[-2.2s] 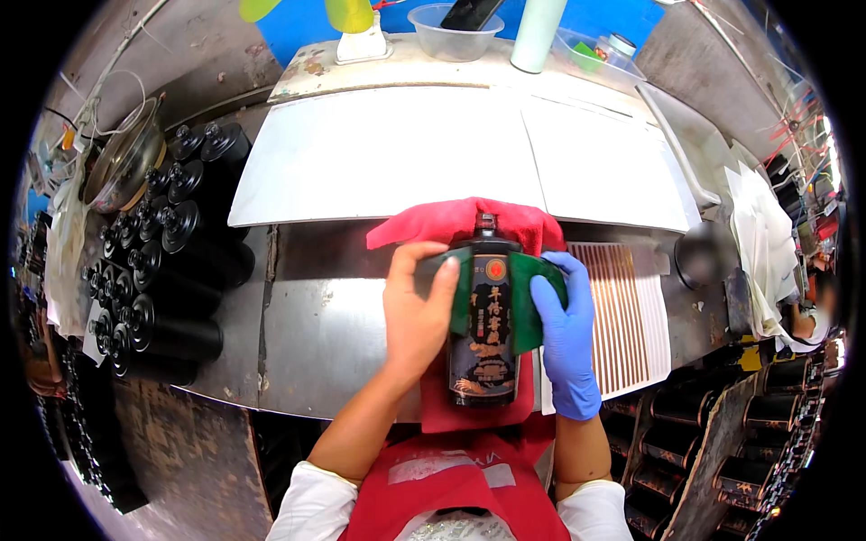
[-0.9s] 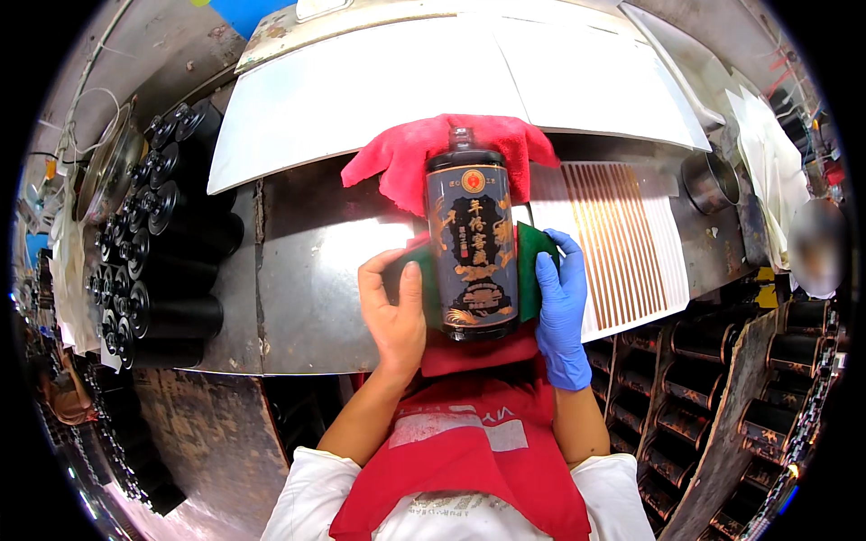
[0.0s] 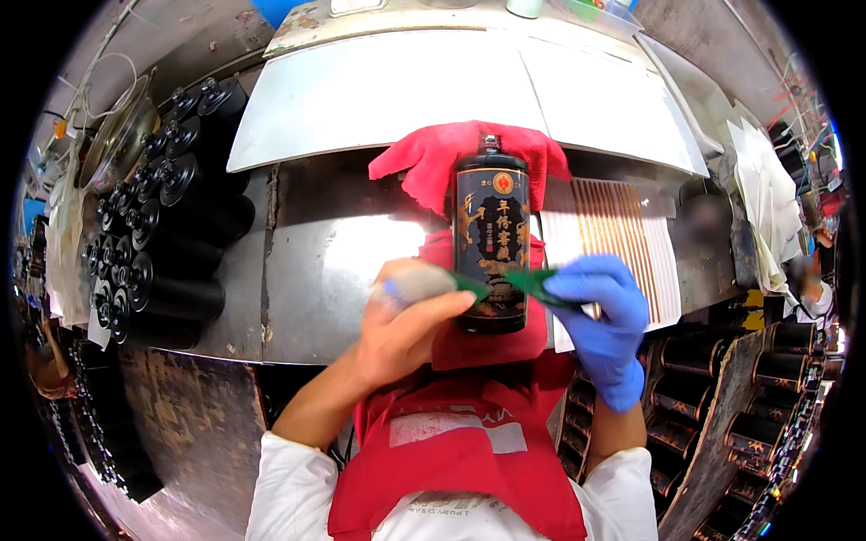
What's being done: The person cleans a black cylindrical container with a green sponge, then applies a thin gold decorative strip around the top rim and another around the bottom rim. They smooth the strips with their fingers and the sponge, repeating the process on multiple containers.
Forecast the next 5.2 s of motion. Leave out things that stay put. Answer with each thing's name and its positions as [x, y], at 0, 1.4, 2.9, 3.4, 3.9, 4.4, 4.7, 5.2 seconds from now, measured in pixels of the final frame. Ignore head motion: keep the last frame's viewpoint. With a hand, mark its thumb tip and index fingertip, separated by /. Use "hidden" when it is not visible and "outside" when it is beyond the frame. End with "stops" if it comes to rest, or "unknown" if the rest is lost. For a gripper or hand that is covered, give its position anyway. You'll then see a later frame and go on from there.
black bottle with gold label: [491, 241] [491, 241] [491, 241] [485, 241] [490, 239] [488, 218] stops
small rounded green scraper pad: [463, 287] [481, 183] [359, 313] stops
green scraper pad: [539, 287] [522, 171] [607, 384] [587, 391] [652, 380] [727, 331] [696, 284] [675, 250]
thin gold decorative strip: hidden hidden hidden [586, 297] [613, 297] [641, 325] [588, 274] [553, 198]
left hand: [445, 326]/[469, 315] [486, 208]/[492, 182] [456, 347]/[404, 257] [479, 322]/[445, 239] [486, 344]/[452, 258] [587, 326]/[580, 336] [500, 305]/[509, 283] [452, 197]/[445, 200]
right hand: [542, 310]/[545, 296] [523, 178]/[519, 146] [625, 356]/[616, 364] [593, 355]/[590, 352] [648, 336]/[638, 332] [707, 301]/[702, 293] [682, 244]/[680, 245] [656, 205]/[656, 208]

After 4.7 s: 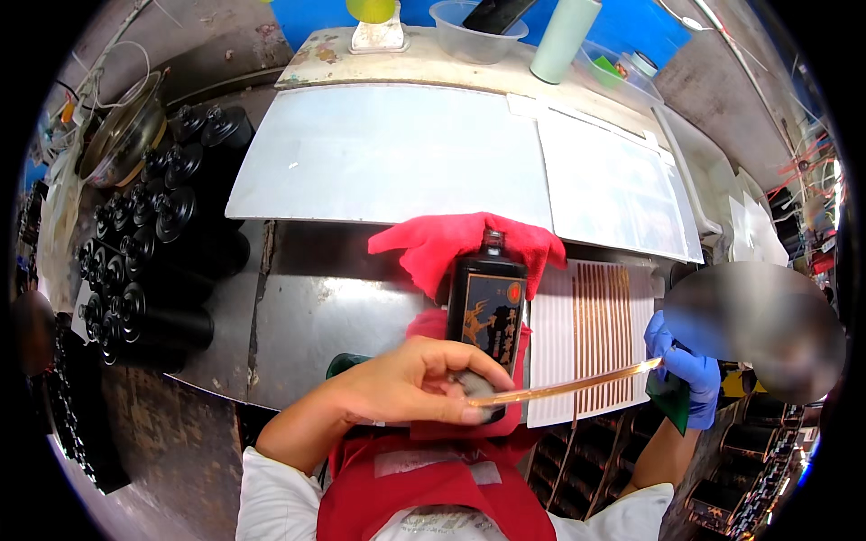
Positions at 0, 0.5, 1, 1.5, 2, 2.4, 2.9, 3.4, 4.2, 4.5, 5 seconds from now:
black bottle with gold label: [486, 321] [486, 321] [486, 321] [486, 321] [486, 321] [480, 329] [486, 335] [474, 330] [461, 336] stops
green scraper pad: [668, 398] [657, 357] [643, 335] [643, 332] [640, 331] [634, 332] [628, 330] [616, 324] [586, 337] [579, 330] [555, 341]
thin gold decorative strip: [568, 387] [549, 302] [541, 282] [538, 281] [540, 281] [540, 281] [534, 282] [519, 275] [496, 275] [493, 275] [486, 272]
left hand: [482, 413]/[494, 388] [451, 294]/[444, 294] [457, 266]/[454, 269] [454, 263]/[453, 266] [456, 264]/[453, 266] [457, 261]/[443, 269] [447, 262]/[435, 270] [486, 415]/[494, 367] [468, 423]/[469, 383] [496, 430]/[499, 378] [497, 430]/[500, 372]
right hand: [663, 361]/[661, 358] [647, 311]/[647, 313] [630, 285]/[630, 289] [633, 281]/[634, 290] [629, 283]/[630, 289] [625, 284]/[625, 291] [613, 289]/[615, 291] [596, 280]/[597, 287] [555, 279]/[549, 287] [543, 276]/[538, 284] [519, 273]/[517, 277]

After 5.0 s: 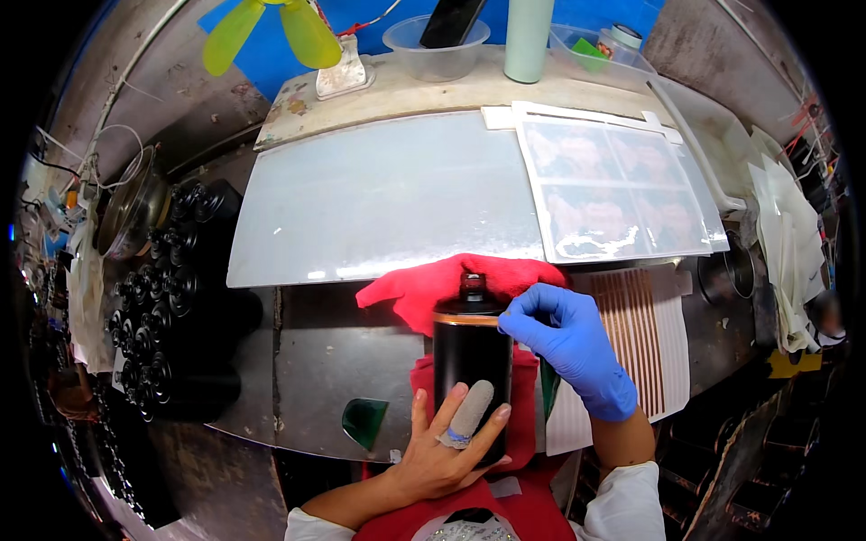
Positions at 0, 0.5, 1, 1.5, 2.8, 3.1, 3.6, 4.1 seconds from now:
green scraper pad: [549, 384] [544, 384] [552, 380] [566, 376] [577, 364] [583, 371] [585, 348] [534, 338]
left hand: [506, 466]/[503, 412] [505, 463]/[497, 412] [508, 463]/[500, 414] [504, 471]/[490, 417] [459, 426]/[422, 365] [459, 321]/[417, 259] [519, 363]/[436, 276] [487, 457]/[445, 378]
right hand: [504, 316]/[505, 318] [504, 320]/[507, 321] [510, 320]/[511, 318] [519, 316]/[511, 319] [546, 298]/[543, 310] [593, 299]/[561, 324] [587, 334]/[586, 298] [534, 324]/[545, 293]

